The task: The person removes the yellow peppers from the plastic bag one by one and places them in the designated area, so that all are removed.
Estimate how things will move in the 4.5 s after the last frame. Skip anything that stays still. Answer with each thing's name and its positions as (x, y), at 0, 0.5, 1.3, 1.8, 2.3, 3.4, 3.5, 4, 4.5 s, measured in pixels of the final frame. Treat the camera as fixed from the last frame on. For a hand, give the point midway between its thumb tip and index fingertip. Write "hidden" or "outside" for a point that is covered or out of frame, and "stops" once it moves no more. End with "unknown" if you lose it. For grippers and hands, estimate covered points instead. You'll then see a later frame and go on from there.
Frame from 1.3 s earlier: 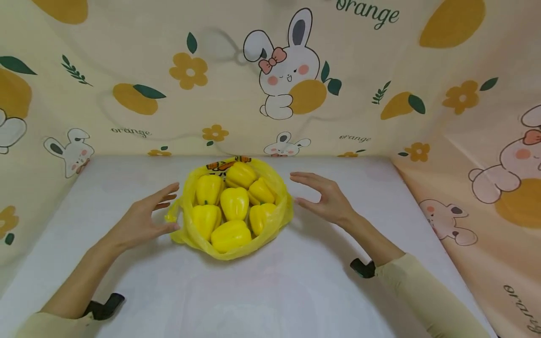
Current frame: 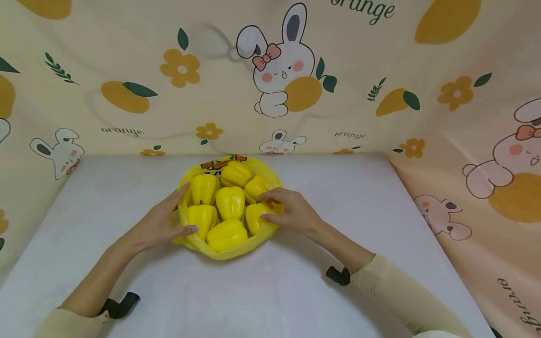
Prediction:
yellow bell pepper: (257, 218) (257, 219) (258, 219) (259, 216) (261, 207) (289, 172) (290, 171) (295, 164) (301, 163)
right hand: (265, 208) (261, 214) (261, 220) (263, 216) (267, 206) (297, 170) (297, 169) (301, 162) (307, 160)

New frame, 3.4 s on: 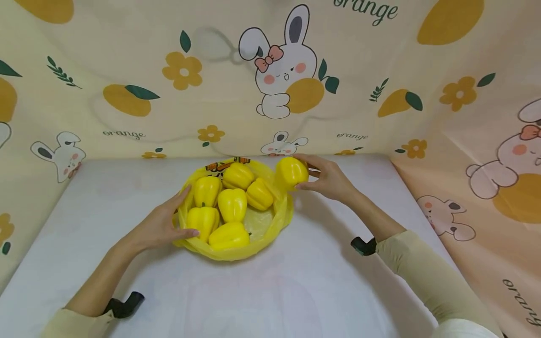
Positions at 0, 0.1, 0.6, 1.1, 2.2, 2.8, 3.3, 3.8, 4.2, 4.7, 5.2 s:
yellow bell pepper: (292, 174) (293, 173) (298, 166) (303, 164) stops
right hand: (299, 172) (300, 170) (304, 164) (309, 161) (309, 160) (312, 155) (302, 159) (286, 168) (271, 178) (268, 183) (266, 189)

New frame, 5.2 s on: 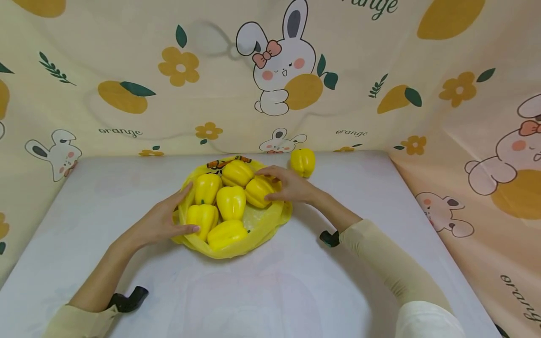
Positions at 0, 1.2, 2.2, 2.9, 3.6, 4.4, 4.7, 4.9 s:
yellow bell pepper: (260, 192) (261, 189) (271, 174) (292, 159) (314, 150) (327, 152) (328, 156) (327, 159)
right hand: (265, 186) (266, 185) (275, 170) (297, 156) (319, 146) (331, 146) (332, 152) (330, 154)

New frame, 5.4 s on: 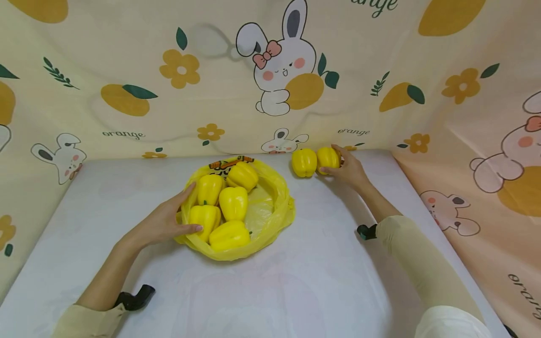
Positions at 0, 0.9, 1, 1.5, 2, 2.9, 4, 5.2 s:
right hand: (332, 156) (334, 159) (335, 159) (337, 154) (325, 147) (286, 155) (254, 169) (248, 176)

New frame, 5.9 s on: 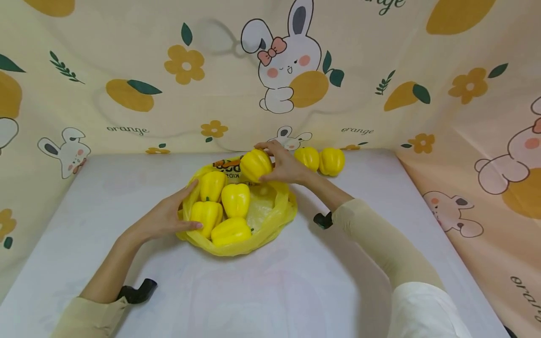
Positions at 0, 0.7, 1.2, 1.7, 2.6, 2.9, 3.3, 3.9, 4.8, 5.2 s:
yellow bell pepper: (255, 165) (277, 151) (296, 147) (315, 145) (345, 145) (349, 146) (355, 149) (356, 159) stops
right hand: (261, 164) (283, 149) (302, 143) (321, 140) (352, 140) (357, 141) (363, 144) (363, 154) (362, 157) (363, 150)

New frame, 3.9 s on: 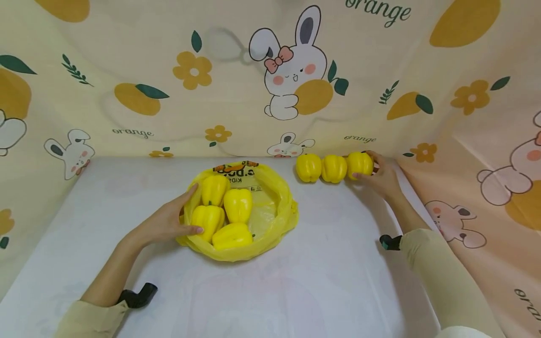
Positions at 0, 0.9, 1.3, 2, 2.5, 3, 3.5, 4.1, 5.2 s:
right hand: (365, 161) (364, 164) (365, 157) (345, 158) (323, 166) (295, 175) (278, 185) (264, 194) (247, 200)

